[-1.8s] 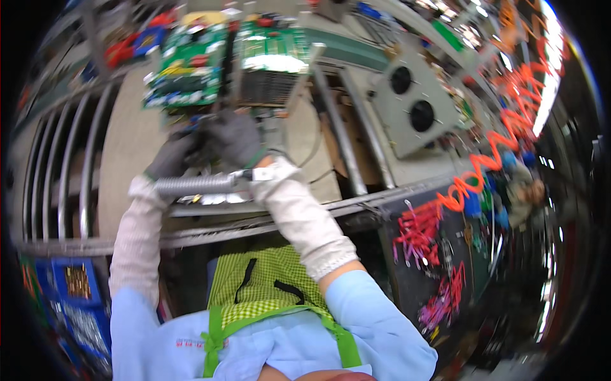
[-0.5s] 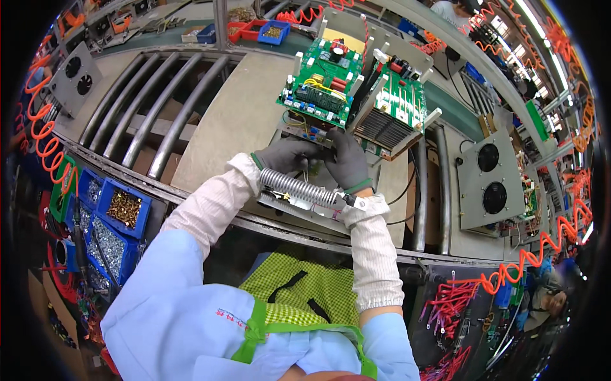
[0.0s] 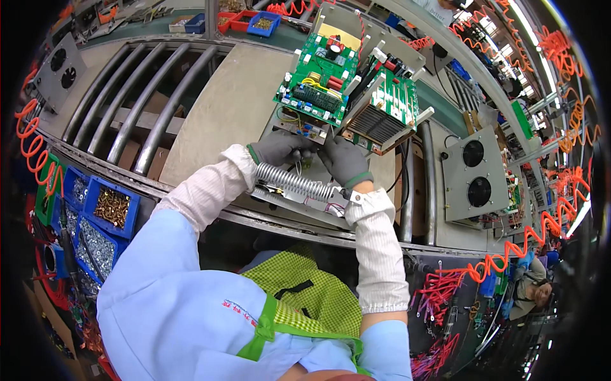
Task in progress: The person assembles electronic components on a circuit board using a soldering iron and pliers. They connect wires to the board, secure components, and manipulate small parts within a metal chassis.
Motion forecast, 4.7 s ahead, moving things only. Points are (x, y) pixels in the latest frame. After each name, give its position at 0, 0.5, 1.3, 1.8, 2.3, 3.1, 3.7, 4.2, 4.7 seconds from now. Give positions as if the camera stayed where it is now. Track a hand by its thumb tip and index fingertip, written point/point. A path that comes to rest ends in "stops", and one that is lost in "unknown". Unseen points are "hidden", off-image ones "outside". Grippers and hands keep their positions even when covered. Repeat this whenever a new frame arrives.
short black wire with ring terminal: hidden (410, 216) outside (417, 379) stops
left hand: (311, 144)/(315, 147) (246, 133)/(251, 135) (461, 326)/(459, 325) (450, 333)/(452, 331) stops
right hand: (322, 153)/(326, 147) (400, 224)/(407, 219) outside (417, 379)/outside stops

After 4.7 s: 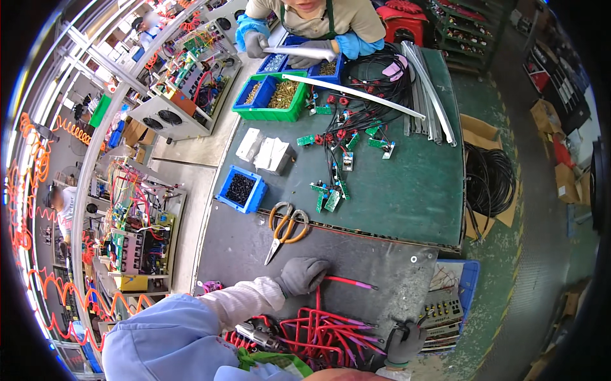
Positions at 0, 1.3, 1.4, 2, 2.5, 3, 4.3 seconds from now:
short black wire with ring terminal: (401, 328) (434, 337) (396, 378) (141, 377) outside (152, 361) hidden
left hand: (323, 274)/(327, 266) (255, 369)/(267, 371) outside outside outside outside (157, 374)/(158, 372)
right hand: (401, 330)/(410, 324) (428, 334)/(441, 327) (382, 371)/(396, 363) outside outside (155, 365)/(153, 358) (159, 365)/(156, 360)

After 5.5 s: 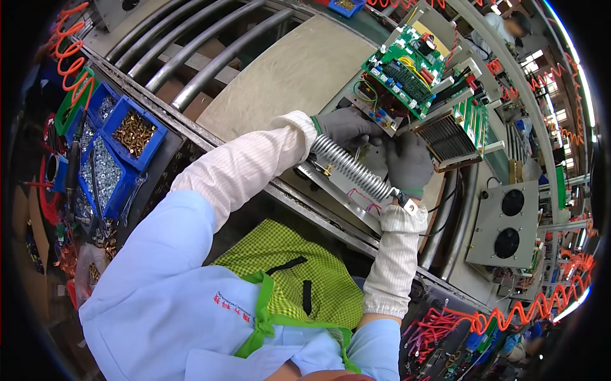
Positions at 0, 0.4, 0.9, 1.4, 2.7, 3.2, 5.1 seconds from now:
left hand: (378, 138)/(390, 138) (363, 142)/(384, 141) (371, 134)/(381, 129) (367, 140)/(381, 134) (342, 130)/(357, 126) (353, 132)/(356, 130) (361, 137)/(371, 133)
right hand: (394, 141)/(403, 135) (393, 140)/(390, 120) (391, 141)/(387, 120) (387, 140)/(388, 120) (377, 134)/(383, 124) stops

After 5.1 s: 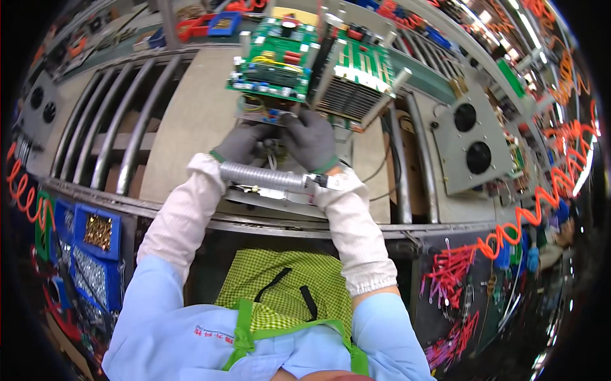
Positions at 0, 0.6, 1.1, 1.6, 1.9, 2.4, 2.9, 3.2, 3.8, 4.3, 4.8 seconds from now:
left hand: (272, 141)/(279, 132) (268, 149)/(282, 141) (277, 138)/(285, 133) (280, 128)/(284, 131) (282, 125)/(285, 131) (282, 127)/(285, 132) stops

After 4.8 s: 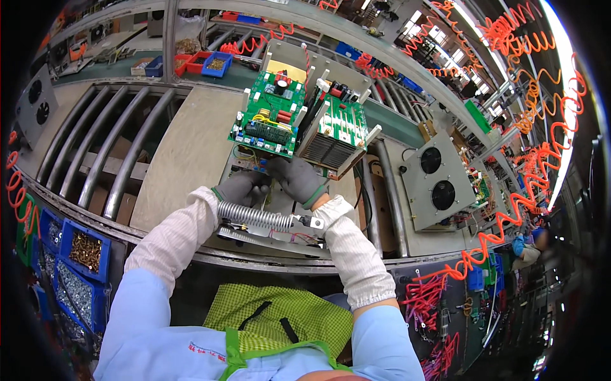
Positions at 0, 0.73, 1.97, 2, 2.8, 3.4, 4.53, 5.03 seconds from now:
left hand: (268, 177)/(268, 178) (266, 178)/(270, 184) (272, 175)/(274, 180) (272, 175)/(274, 180) (272, 175)/(274, 180) (272, 173)/(273, 179) (273, 175)/(276, 176) (273, 175)/(276, 169)

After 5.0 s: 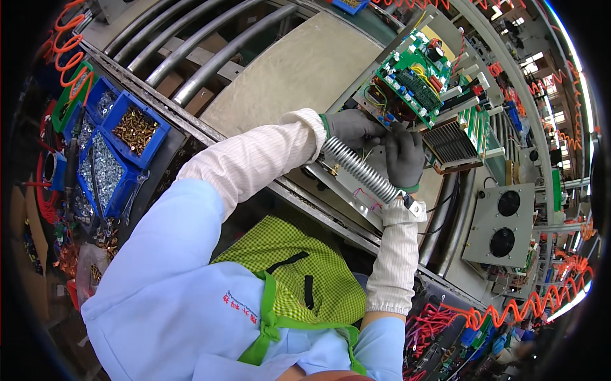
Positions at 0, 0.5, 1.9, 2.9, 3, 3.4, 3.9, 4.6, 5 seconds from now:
left hand: (386, 135)/(391, 131) (377, 140)/(383, 138) (388, 139)/(393, 128) (390, 143)/(398, 125) (389, 142)/(398, 126) (373, 133)/(379, 132) (363, 135)/(366, 138) (371, 144)/(383, 140) (385, 138)/(389, 132)
right hand: (390, 136)/(394, 124) (390, 136)/(393, 124) (392, 137)/(395, 124) (392, 140)/(393, 127) (392, 140)/(393, 126) (388, 137)/(391, 126) (387, 138)/(391, 127) (390, 143)/(395, 128) (404, 173)/(407, 167)

